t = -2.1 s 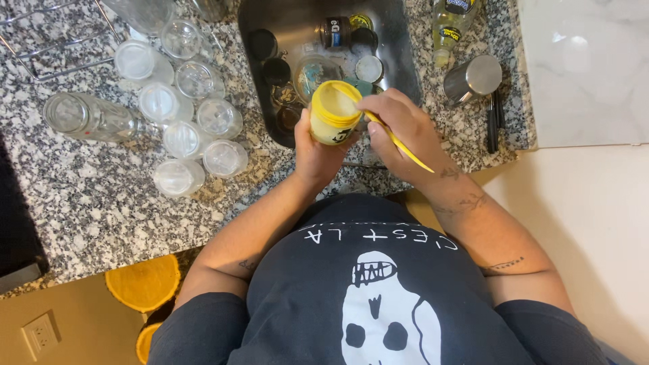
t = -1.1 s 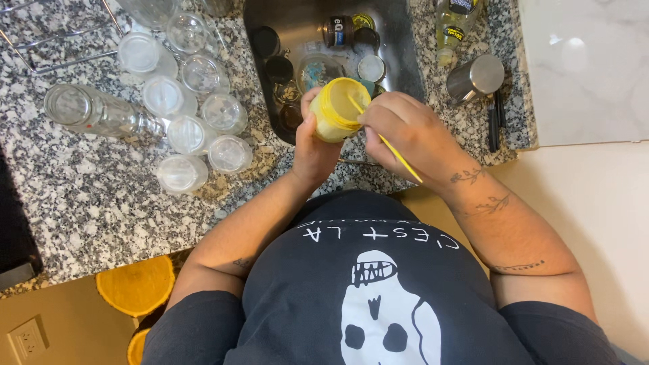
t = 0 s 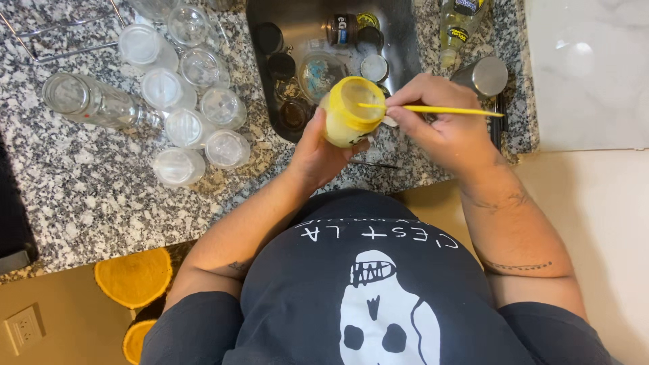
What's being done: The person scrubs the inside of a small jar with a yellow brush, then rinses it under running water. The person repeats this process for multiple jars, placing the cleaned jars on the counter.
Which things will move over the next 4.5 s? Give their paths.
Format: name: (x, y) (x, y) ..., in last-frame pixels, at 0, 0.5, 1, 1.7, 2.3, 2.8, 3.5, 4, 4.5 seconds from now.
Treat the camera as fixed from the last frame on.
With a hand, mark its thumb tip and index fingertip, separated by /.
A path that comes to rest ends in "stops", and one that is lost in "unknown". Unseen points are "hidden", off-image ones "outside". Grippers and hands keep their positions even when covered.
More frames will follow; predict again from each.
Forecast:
small jar with yellow rim: (352, 112) (353, 90) (349, 72) (348, 71) (350, 94) (351, 94) (349, 96) (350, 98) (351, 103)
long yellow brush: (426, 108) (449, 104) (399, 152) (404, 146) (421, 58) (413, 60) (412, 66) (403, 76) (404, 74)
left hand: (316, 106)/(362, 104) (353, 116)/(343, 65) (347, 100)/(334, 53) (354, 103)/(327, 49) (317, 89)/(339, 69) (314, 82)/(342, 72) (312, 81)/(338, 73) (317, 81)/(343, 77) (319, 84)/(346, 82)
right hand: (394, 101)/(388, 103) (431, 99)/(418, 94) (391, 149)/(387, 141) (396, 140)/(389, 135) (413, 43)/(399, 67) (391, 55)/(385, 78) (406, 46)/(394, 74) (386, 72)/(376, 92) (389, 69)/(382, 92)

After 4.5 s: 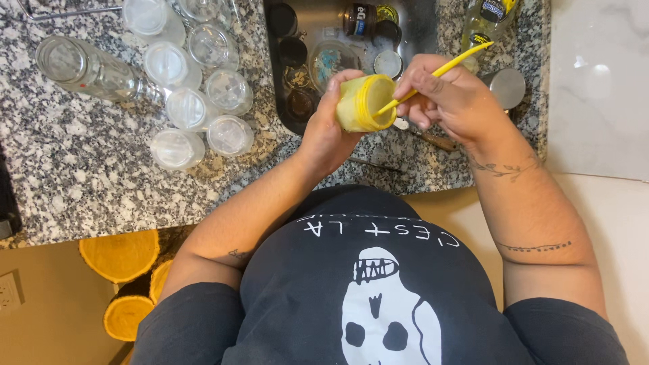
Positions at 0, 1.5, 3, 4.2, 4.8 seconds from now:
small jar with yellow rim: (366, 103) (311, 119) (317, 107) (333, 91) (335, 92)
long yellow brush: (426, 80) (370, 56) stops
left hand: (336, 80)/(363, 80) (282, 98)/(309, 88) (288, 105)/(298, 92) (303, 85)/(314, 73) (304, 88)/(313, 76)
right hand: (413, 74)/(401, 96) (356, 114)/(348, 97) (348, 120)/(318, 104) (367, 103)/(340, 101) (368, 105)/(339, 96)

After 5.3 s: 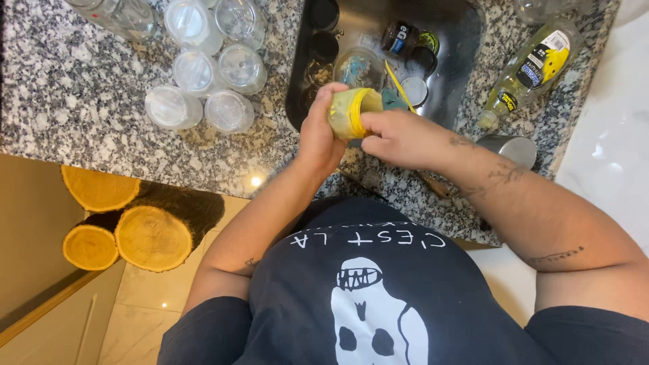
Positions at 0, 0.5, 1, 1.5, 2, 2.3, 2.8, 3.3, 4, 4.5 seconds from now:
small jar with yellow rim: (353, 113) (351, 109) (350, 108) (342, 95) (340, 102) (345, 103) (345, 106) (350, 115) (345, 102) (350, 113)
left hand: (326, 94)/(341, 87) (321, 95)/(339, 80) (324, 90)/(338, 81) (310, 74)/(332, 68) (309, 81)/(329, 79) (312, 86)/(328, 80) (311, 86)/(327, 79) (320, 91)/(337, 89) (320, 83)/(334, 79) (335, 90)/(354, 96)
right hand: (372, 135)/(358, 138) (378, 132)/(354, 120) (362, 117)/(342, 112) (366, 102)/(353, 121) (364, 118)/(344, 110) (367, 88)/(348, 86) (360, 114)/(343, 109) (364, 118)/(352, 117) (351, 91)/(349, 104) (344, 113)/(355, 138)

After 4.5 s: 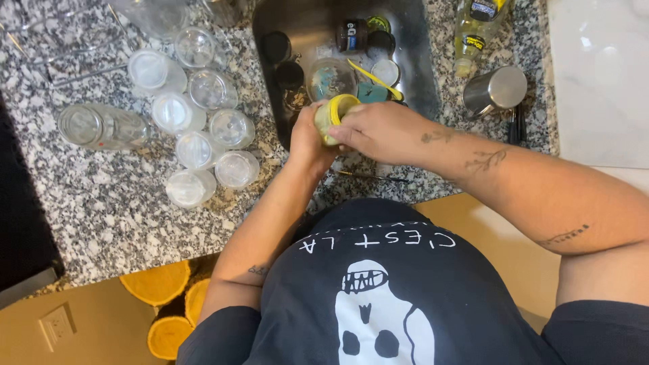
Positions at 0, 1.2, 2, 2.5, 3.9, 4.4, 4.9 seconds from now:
small jar with yellow rim: (336, 120) (334, 103) (345, 105) (346, 103) (342, 100) (345, 104) (344, 108)
left hand: (314, 106)/(332, 104) (294, 84)/(331, 77) (309, 92)/(336, 83) (312, 94)/(334, 83) (303, 88)/(330, 76) (311, 95)/(335, 83) (312, 96)/(335, 86)
right hand: (330, 125)/(349, 141) (336, 101)/(331, 126) (360, 81)/(348, 116) (362, 85)/(349, 95) (361, 68)/(335, 98) (360, 83)/(345, 90) (347, 96)/(351, 118)

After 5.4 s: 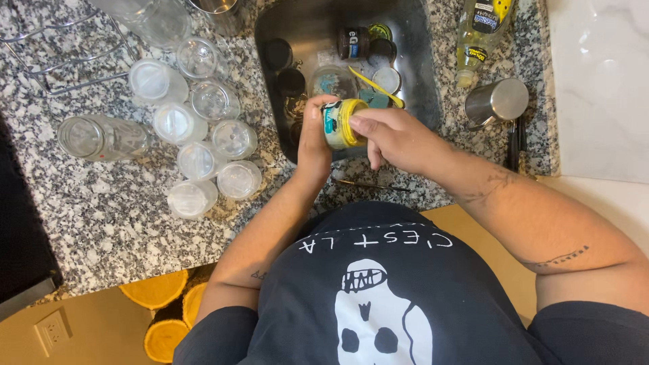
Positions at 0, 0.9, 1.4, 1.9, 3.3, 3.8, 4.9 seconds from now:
left hand: (311, 112)/(334, 101) (320, 113)/(338, 100) (304, 117)/(341, 99) (314, 111)/(334, 91) (309, 101)/(331, 93) (305, 96)/(336, 99) (327, 100)/(355, 126)
right hand: (357, 120)/(344, 118) (362, 115)/(349, 117) (356, 129)/(360, 158) (351, 135)/(367, 170) (361, 98)/(349, 120) (350, 108)/(344, 123) (361, 107)/(347, 122)

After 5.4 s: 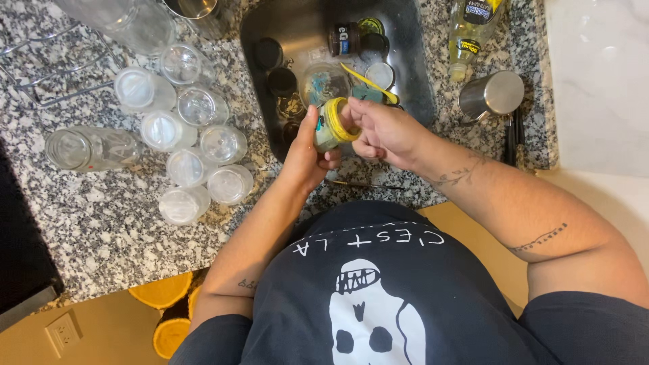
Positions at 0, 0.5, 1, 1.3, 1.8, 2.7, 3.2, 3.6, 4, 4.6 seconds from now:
left hand: (312, 103)/(341, 127) (322, 109)/(345, 132) (313, 107)/(342, 130) (306, 106)/(336, 131) (307, 106)/(343, 120) (306, 103)/(330, 104) (308, 101)/(331, 114) (323, 126)/(314, 91) (293, 125)/(316, 97) (309, 118)/(322, 92)
right hand: (351, 99)/(336, 123) (347, 111)/(339, 135) (339, 98)/(328, 124) (340, 94)/(325, 119) (348, 85)/(327, 109) (337, 115)/(327, 135) (350, 108)/(343, 122) (360, 87)/(325, 110) (348, 132)/(335, 136) (377, 84)/(326, 128)

